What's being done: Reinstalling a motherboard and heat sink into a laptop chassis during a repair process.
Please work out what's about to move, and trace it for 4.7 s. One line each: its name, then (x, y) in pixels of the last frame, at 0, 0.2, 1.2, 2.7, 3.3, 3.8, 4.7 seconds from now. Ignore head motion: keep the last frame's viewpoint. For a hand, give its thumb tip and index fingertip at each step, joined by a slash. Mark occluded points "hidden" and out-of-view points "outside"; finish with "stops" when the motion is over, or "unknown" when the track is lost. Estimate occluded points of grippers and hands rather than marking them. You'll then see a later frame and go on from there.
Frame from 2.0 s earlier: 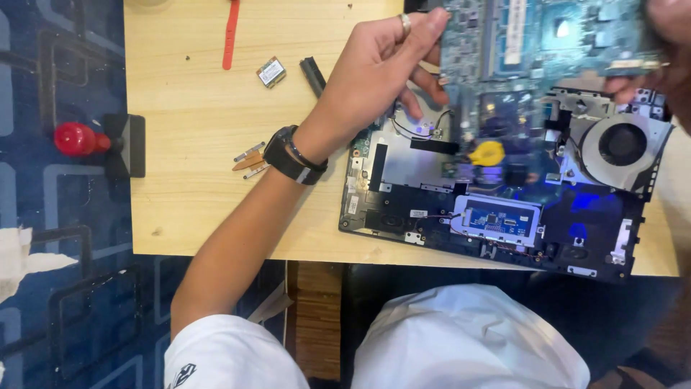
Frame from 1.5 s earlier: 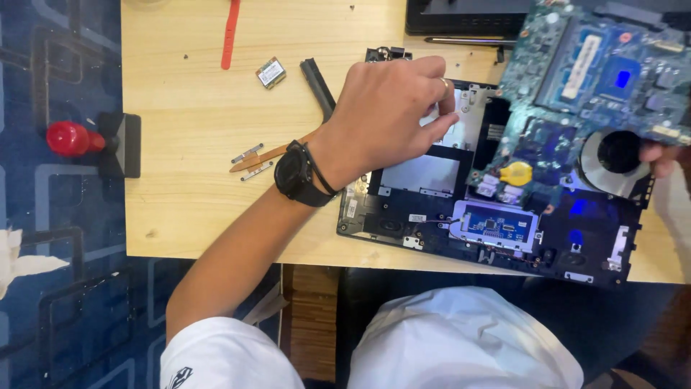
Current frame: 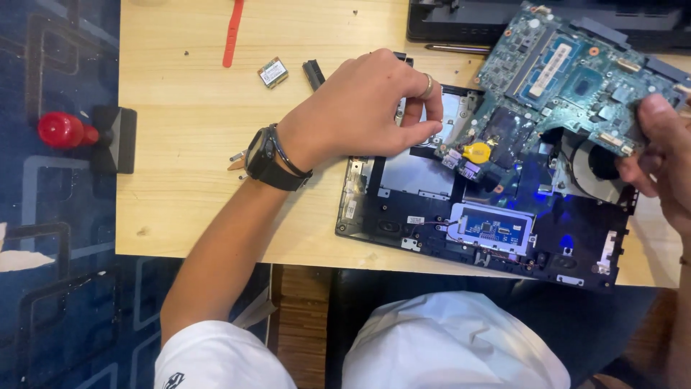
green laptop motherboard: (556, 97) (580, 108) (618, 131) (531, 146) (520, 142) (518, 148) (521, 150)
left hand: (434, 125)/(430, 129) (428, 124)/(427, 129) (439, 122)/(435, 124) (439, 118)/(434, 121) (440, 121)/(438, 123) (459, 142)/(461, 102) (463, 148)/(448, 114)
right hand: (645, 99)/(633, 124) (670, 145)/(632, 140) outside (646, 122)/(643, 138) (627, 116)/(633, 119) (606, 120)/(618, 128) (565, 194)/(616, 83)

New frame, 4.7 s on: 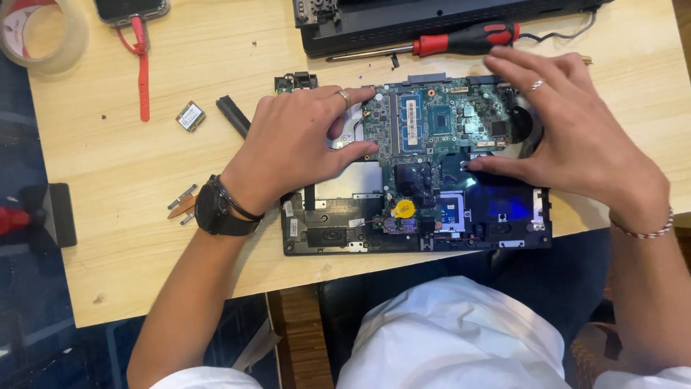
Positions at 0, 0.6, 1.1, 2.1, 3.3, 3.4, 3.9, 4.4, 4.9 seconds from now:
green laptop motherboard: (428, 138) (408, 144) (428, 138) (414, 128) (442, 122) (458, 115) (424, 80) (411, 68) (436, 132)
left hand: (376, 149)/(355, 121) (354, 114)/(344, 102) (330, 118)/(347, 104) (344, 110)/(325, 134) (379, 280)/(377, 281) (381, 292)/(378, 285) (365, 49)/(349, 14) (324, 52)/(329, 66) (346, 60)/(346, 54)
right hand: (479, 169)/(489, 60) (456, 169)/(473, 67) (474, 160)/(497, 61) (468, 152)/(490, 53) (485, 145)/(525, 61) (503, 140)/(554, 52) (503, 87)/outside (481, 59)/(477, 49) (492, 113)/(493, 109)

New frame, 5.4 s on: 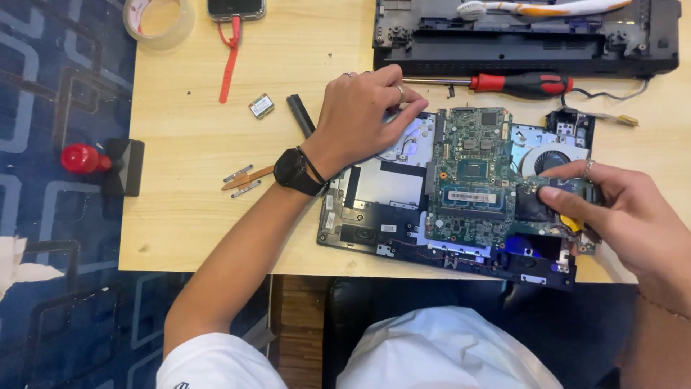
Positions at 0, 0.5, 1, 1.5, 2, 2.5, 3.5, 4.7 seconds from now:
green laptop motherboard: (486, 184) (483, 190) (468, 193) (474, 195) (475, 194) (479, 193) (459, 173) (246, 131)
left hand: (427, 104)/(414, 106) (433, 114)/(416, 112) (435, 119)/(425, 115) (437, 128)/(429, 118) (440, 127)/(431, 118) (443, 125)/(436, 119) (419, 95)/(421, 90) (225, 30)/(240, 38)
right hand: (538, 191)/(538, 185) (539, 206)/(537, 196) (517, 198)/(562, 193) (523, 259)/(570, 201) (542, 271)/(578, 203) (548, 264)/(604, 205) (531, 237)/(583, 208) (581, 37)/(574, 32)

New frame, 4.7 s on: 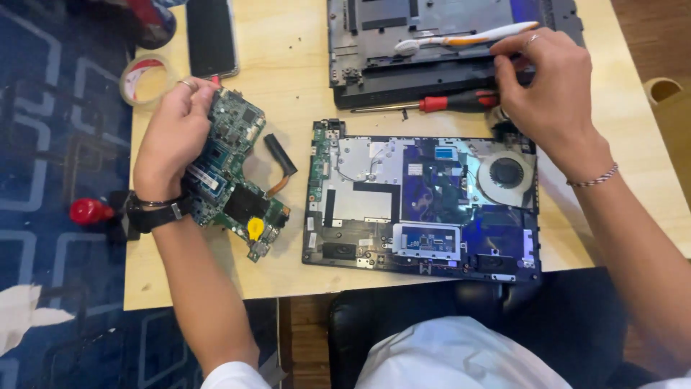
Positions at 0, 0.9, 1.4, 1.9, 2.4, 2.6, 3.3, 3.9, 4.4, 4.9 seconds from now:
green laptop motherboard: (229, 171) (186, 178) (215, 176) (215, 181) (209, 182) stops
copper heat sink with black fins: (281, 184) (295, 196) (448, 156) (534, 156) (582, 190) (575, 181) (499, 110) (484, 118) (483, 122) (484, 125)
left hand: (205, 90)/(218, 94) (143, 103)/(162, 103) (187, 109)/(194, 114) (196, 113)/(193, 120) (479, 173)/(473, 161) (524, 176)/(516, 173) (435, 82)/(435, 97) (434, 93)/(433, 109) stops
right hand: (500, 59)/(494, 56) (320, 181)/(316, 171) (458, 143)/(457, 135) (542, 154)/(538, 145) (581, 187)/(586, 176) (562, 179)/(576, 175) (506, 213)/(525, 149) (502, 211)/(506, 152) (501, 211)/(502, 152) (500, 213)/(498, 156)

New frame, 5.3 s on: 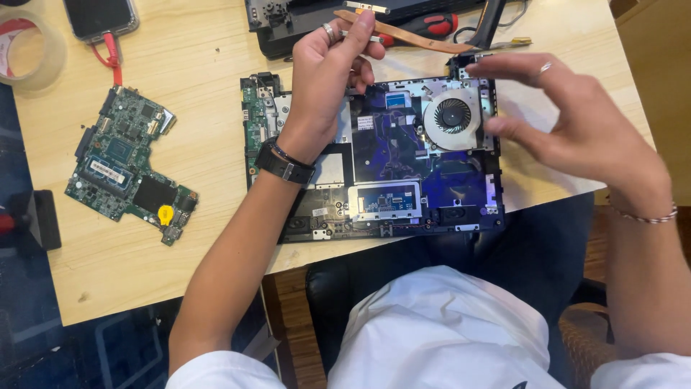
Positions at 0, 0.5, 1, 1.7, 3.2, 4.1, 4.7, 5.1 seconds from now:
copper heat sink with black fins: (426, 43) (447, 56) (486, 114) (455, 157) (451, 155) stops
left hand: (368, 19)/(374, 38) (389, 28)/(396, 43) (440, 125)/(437, 129) (405, 177)/(408, 147) (393, 163)/(395, 145) (388, 161)/(381, 147) (350, 126)/(381, 146) (374, 140)/(381, 139)
right hand: (489, 124)/(482, 67) (543, 58)/outside (538, 76)/(537, 44) (496, 128)/(499, 106) (488, 124)/(491, 91) (493, 129)/(492, 92) (488, 130)/(495, 89) (492, 130)/(495, 85)

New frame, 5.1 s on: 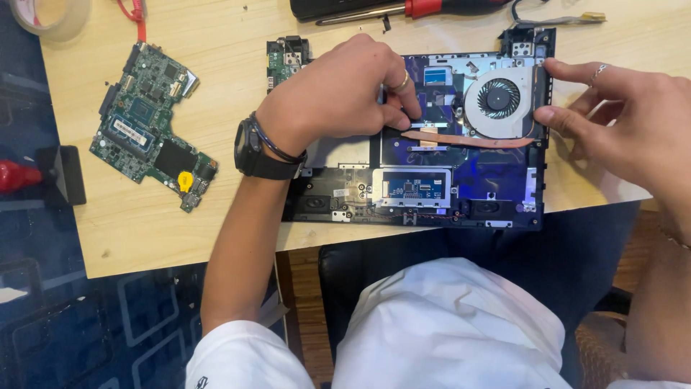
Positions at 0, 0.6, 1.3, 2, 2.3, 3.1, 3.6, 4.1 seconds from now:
red and black screwdriver: (423, 6) (420, 8) outside outside outside outside outside hidden
left hand: (404, 121)/(413, 120) outside/(47, 1) outside outside (358, 6)/outside (373, 18)/(363, 23) (370, 23)/(361, 29) outside
right hand: (539, 118)/(550, 66) (468, 26)/outside outside outside outside outside outside unknown

